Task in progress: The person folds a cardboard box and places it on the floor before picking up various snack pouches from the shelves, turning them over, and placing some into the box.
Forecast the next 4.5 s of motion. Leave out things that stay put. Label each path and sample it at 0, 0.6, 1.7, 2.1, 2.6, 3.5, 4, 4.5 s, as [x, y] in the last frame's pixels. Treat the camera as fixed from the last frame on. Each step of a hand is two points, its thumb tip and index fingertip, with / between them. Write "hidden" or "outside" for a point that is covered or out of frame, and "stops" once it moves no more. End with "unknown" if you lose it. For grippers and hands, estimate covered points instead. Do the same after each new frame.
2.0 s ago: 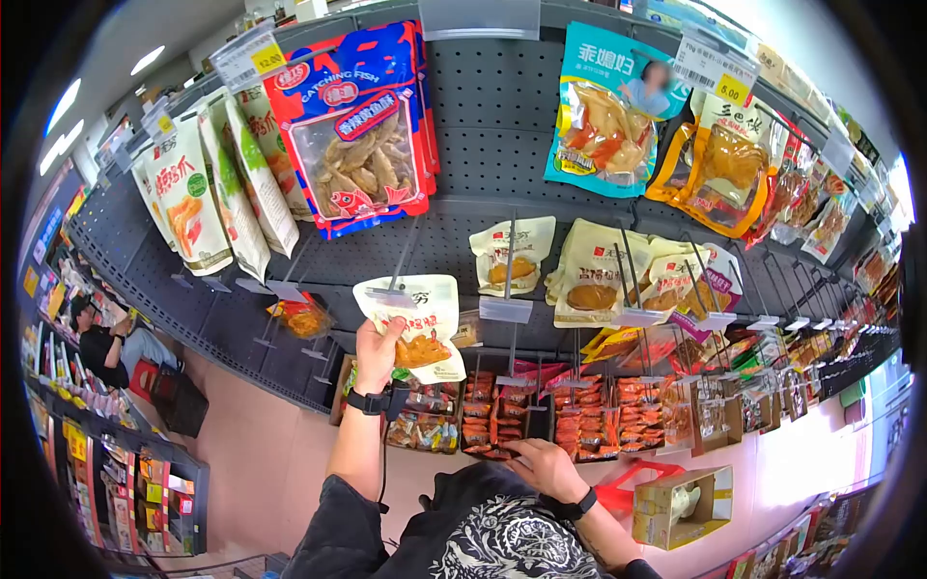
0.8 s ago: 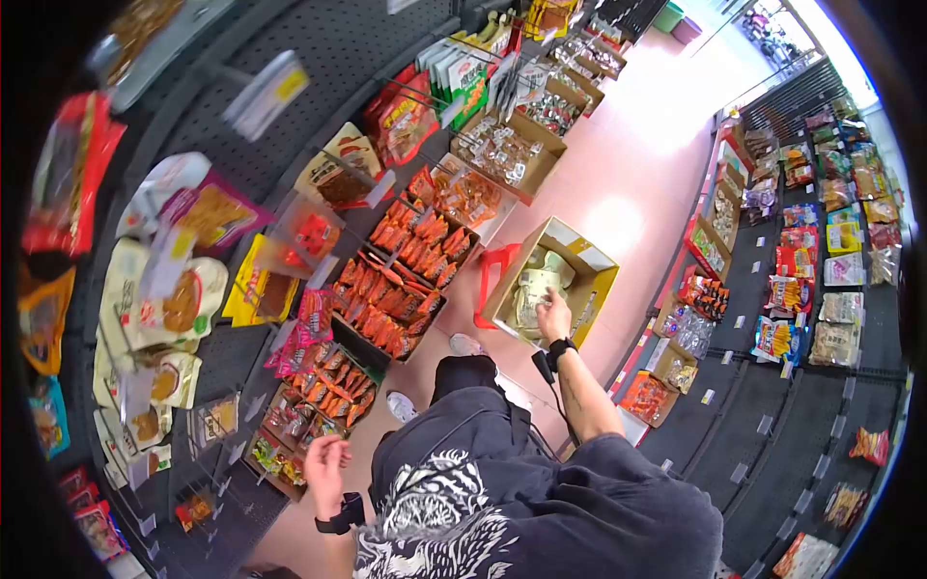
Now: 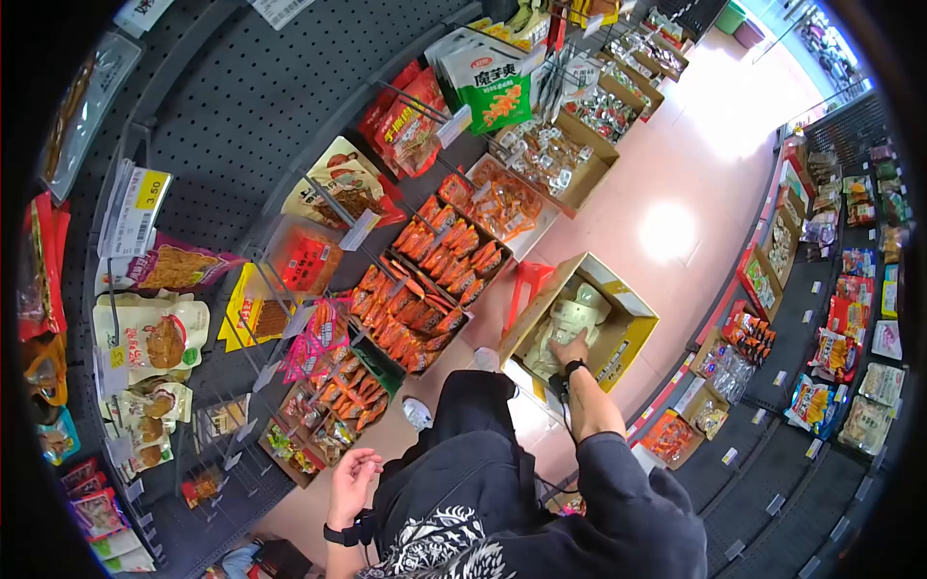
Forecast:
cream chicken snack pouch: [569, 324] [563, 346] [191, 520] [173, 523] [155, 490] hidden hidden hidden
cream chicken snack pouch: hidden hidden hidden hidden hidden hidden [571, 326] [568, 345]
left hand: [372, 463]/[371, 452] [356, 476]/[356, 465] [203, 522]/[200, 515] [178, 523]/[175, 512] [161, 496]/[160, 487] [348, 481]/[352, 479] [383, 475]/[384, 472] outside
right hand: [548, 343]/[587, 324] [545, 360]/[555, 346] [243, 544]/[233, 532] [252, 540]/[242, 526] [263, 538]/[253, 525] [559, 354]/[570, 342] [549, 338]/[585, 332] [581, 340]/[594, 337]

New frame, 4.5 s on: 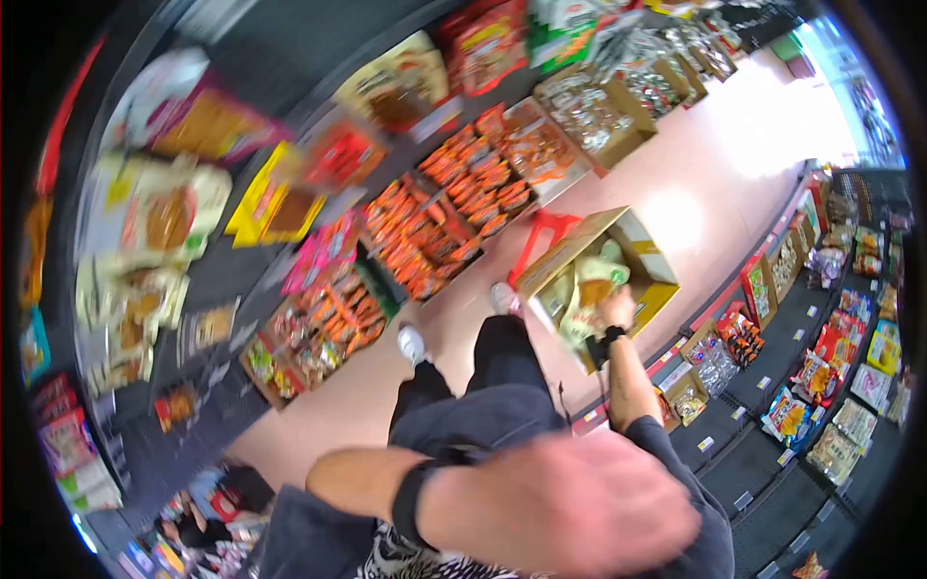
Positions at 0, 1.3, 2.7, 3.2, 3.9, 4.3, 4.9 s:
cream chicken snack pouch: [591, 294] [198, 480] [231, 465] [236, 463] [228, 475] [222, 459] [168, 431]
left hand: [626, 518]/[650, 505] [237, 469]/[228, 453] [246, 483]/[236, 466] [255, 486]/[244, 467] [249, 487]/[236, 470] [243, 476]/[232, 459] [191, 453]/[183, 442]
right hand: [605, 291]/[617, 291] [210, 512]/[198, 510] unknown

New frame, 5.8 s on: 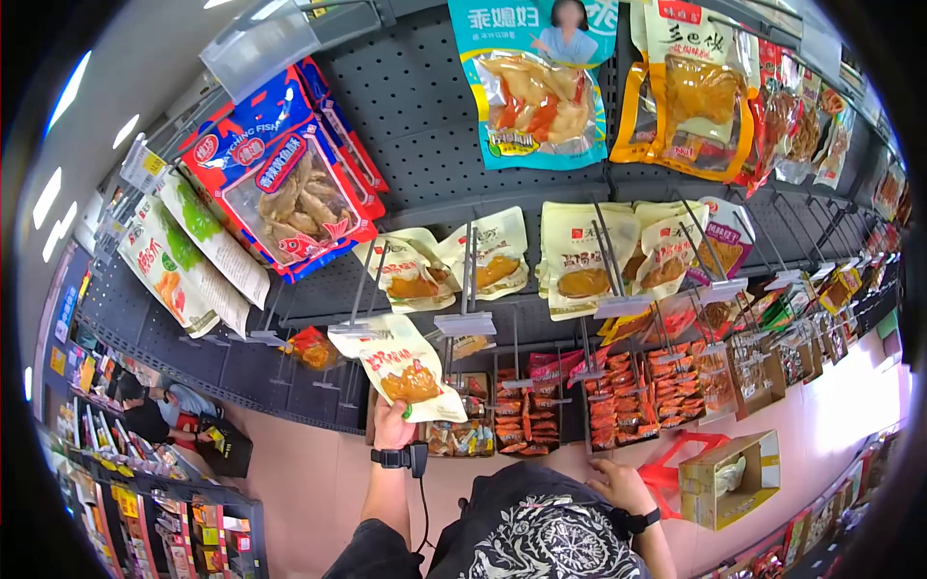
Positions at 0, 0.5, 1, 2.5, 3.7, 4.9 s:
cream chicken snack pouch: [398, 368] [399, 359] [412, 280] [412, 280] [412, 280] hidden
cream chicken snack pouch: hidden hidden hidden [761, 474] [399, 387] [406, 288]
left hand: [400, 403]/[399, 372] [393, 386]/[393, 358] [403, 339]/[401, 329] [581, 491]/[576, 481] [399, 397]/[397, 388] [406, 294]/[397, 295]
right hand: [590, 483]/[594, 464] [597, 472]/[601, 453] [646, 483]/[655, 467] [761, 485]/[762, 479] [568, 495]/[558, 477] [564, 471]/[558, 459]

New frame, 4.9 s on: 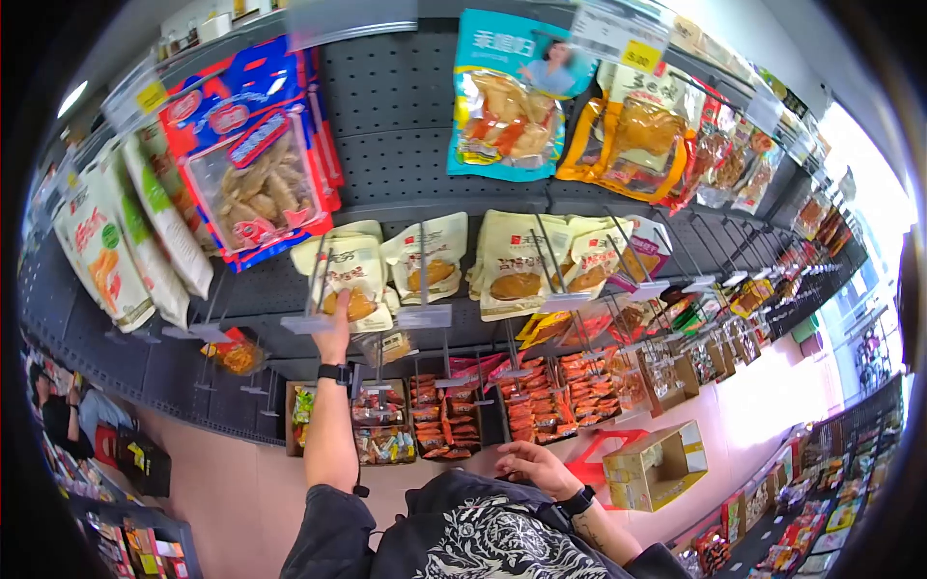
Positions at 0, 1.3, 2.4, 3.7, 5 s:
cream chicken snack pouch: hidden [651, 452] [546, 431] [538, 351] [432, 345]
cream chicken snack pouch: hidden hidden [553, 444] [584, 453] [558, 447]
left hand: [345, 292]/[333, 294] [566, 467]/[561, 465] [542, 445]/[539, 434] [510, 356]/[502, 366] [403, 351]/[403, 341]
right hand: [510, 460]/[501, 450] [635, 453]/[652, 460] [575, 452]/[568, 438] [591, 464]/[589, 454] [565, 457]/[563, 445]

